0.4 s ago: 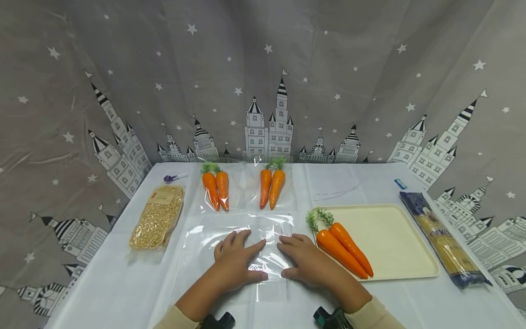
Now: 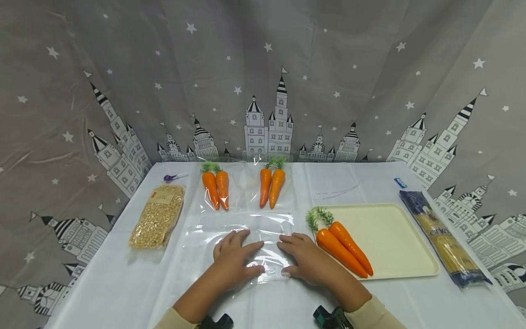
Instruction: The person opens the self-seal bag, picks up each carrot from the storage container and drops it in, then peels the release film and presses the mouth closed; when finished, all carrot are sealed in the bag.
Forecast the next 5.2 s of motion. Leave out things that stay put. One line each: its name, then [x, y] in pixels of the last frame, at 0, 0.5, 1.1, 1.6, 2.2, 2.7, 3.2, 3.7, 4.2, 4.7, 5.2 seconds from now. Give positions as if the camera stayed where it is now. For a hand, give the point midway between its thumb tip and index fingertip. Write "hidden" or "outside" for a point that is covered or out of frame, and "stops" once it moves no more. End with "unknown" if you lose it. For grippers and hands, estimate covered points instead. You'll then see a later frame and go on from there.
orange carrot with green top: [350, 244] [350, 244] [350, 244] [350, 244] [350, 244] [351, 247] [355, 240] [343, 238] [324, 234] [310, 233] [294, 239]
right hand: [269, 257] [269, 258] [270, 257] [288, 233] [325, 222] [325, 226] [333, 216] [334, 211] [326, 214] [317, 219] [301, 227]

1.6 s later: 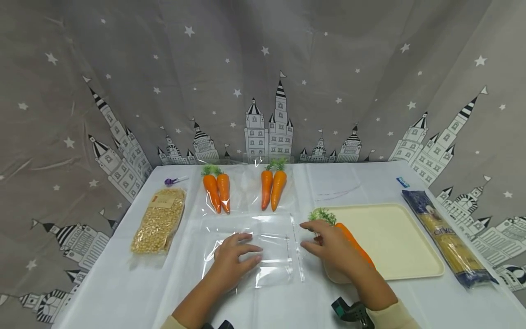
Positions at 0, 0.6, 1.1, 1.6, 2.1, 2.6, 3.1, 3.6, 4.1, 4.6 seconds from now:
orange carrot with green top: [353, 241] [353, 241] [354, 249] [358, 242] [346, 239] [327, 235] [312, 235] [297, 241] [285, 252] [269, 265]
right hand: [291, 235] [328, 223] [327, 228] [336, 217] [336, 212] [328, 215] [319, 220] [303, 229] [290, 237] [277, 255]

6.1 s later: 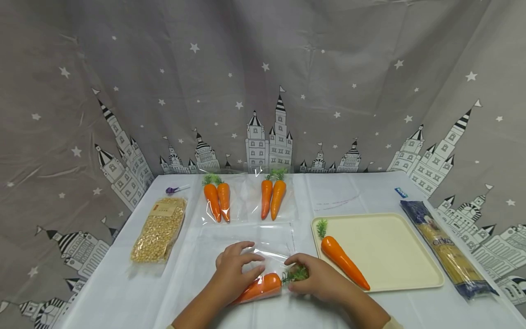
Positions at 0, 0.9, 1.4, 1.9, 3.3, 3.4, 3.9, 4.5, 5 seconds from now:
orange carrot with green top: [344, 260] [344, 260] [339, 259] [339, 258] [334, 258] [333, 258] [326, 246] [323, 237] [304, 245]
right hand: [275, 276] [315, 239] [317, 243] [318, 242] [322, 233] [321, 234] [323, 226] [326, 226] [309, 237]

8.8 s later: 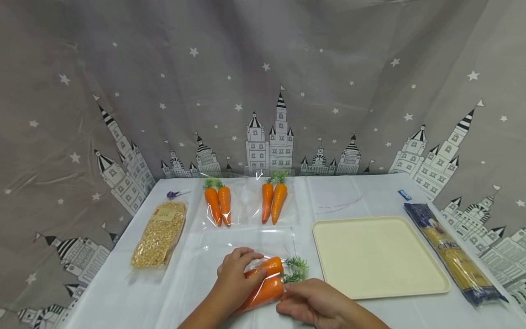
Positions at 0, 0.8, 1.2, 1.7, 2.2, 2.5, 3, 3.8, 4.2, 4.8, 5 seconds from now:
clear self-seal bag: [257, 278] [257, 280] [258, 280] [259, 277] [266, 271] [272, 257] [270, 250] stops
orange carrot with green top: [262, 293] [257, 296] [256, 296] [259, 295] [276, 285] [288, 260] [287, 252] [278, 259] [286, 260] [290, 261] [286, 260]
orange carrot with green top: [263, 271] [257, 274] [256, 273] [254, 274] [258, 273] [269, 256] [265, 254] [256, 263] [264, 265] [269, 266] [264, 263]
left hand: [257, 264] [249, 239] [251, 245] [238, 240] [227, 235] [225, 230] [216, 227] [224, 226] [239, 240] [219, 226] [212, 219]
right hand: [272, 294] [268, 300] [272, 302] [286, 282] [302, 251] [312, 233] [309, 213] [300, 217] [303, 214] [307, 212] [308, 210]

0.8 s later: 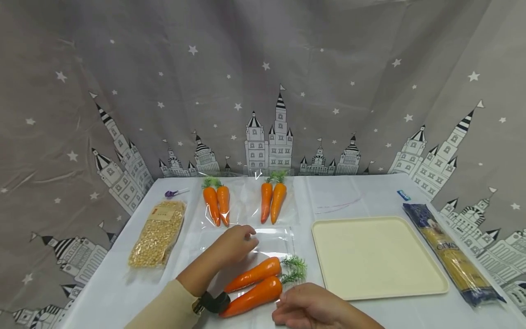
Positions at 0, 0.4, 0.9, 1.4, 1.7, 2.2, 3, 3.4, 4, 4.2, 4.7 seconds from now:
clear self-seal bag: [256, 281] [257, 280] [259, 278] [266, 272] [271, 257] [270, 251] [266, 251] [270, 252] [271, 250] [270, 250] [271, 245]
orange carrot with green top: [256, 296] [255, 296] [258, 295] [275, 286] [288, 260] [287, 252] [278, 259] [285, 261] [290, 262] [286, 261] [286, 260]
orange carrot with green top: [256, 274] [255, 274] [254, 274] [257, 274] [268, 256] [265, 254] [256, 263] [264, 266] [269, 267] [264, 264] [265, 259]
left hand: [248, 239] [250, 245] [237, 240] [226, 235] [224, 231] [215, 227] [224, 226] [238, 241] [219, 226] [211, 219] [221, 205]
right hand: [267, 301] [271, 303] [286, 283] [301, 252] [312, 233] [309, 214] [300, 217] [303, 214] [307, 212] stops

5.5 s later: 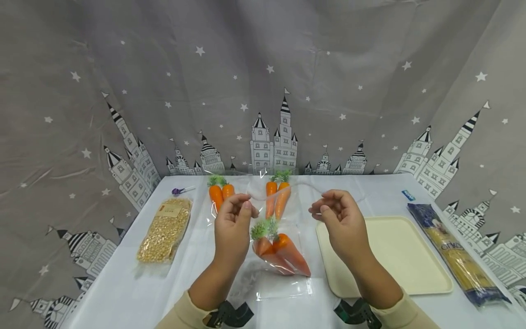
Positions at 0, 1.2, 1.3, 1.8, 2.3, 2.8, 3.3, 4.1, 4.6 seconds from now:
clear self-seal bag: [278, 241] [266, 253] [267, 253] [268, 253] [270, 254] [270, 253] [272, 253] stops
orange carrot with green top: [292, 255] [280, 266] [280, 266] [282, 269] [288, 264] [290, 263] stops
orange carrot with green top: [271, 255] [265, 259] [266, 260] [266, 263] [268, 266] stops
left hand: [240, 200] [257, 209] [258, 211] [260, 212] stops
right hand: [313, 201] [256, 209] [257, 209] [260, 208] [263, 208] [261, 209] [266, 209] [267, 211] [274, 205]

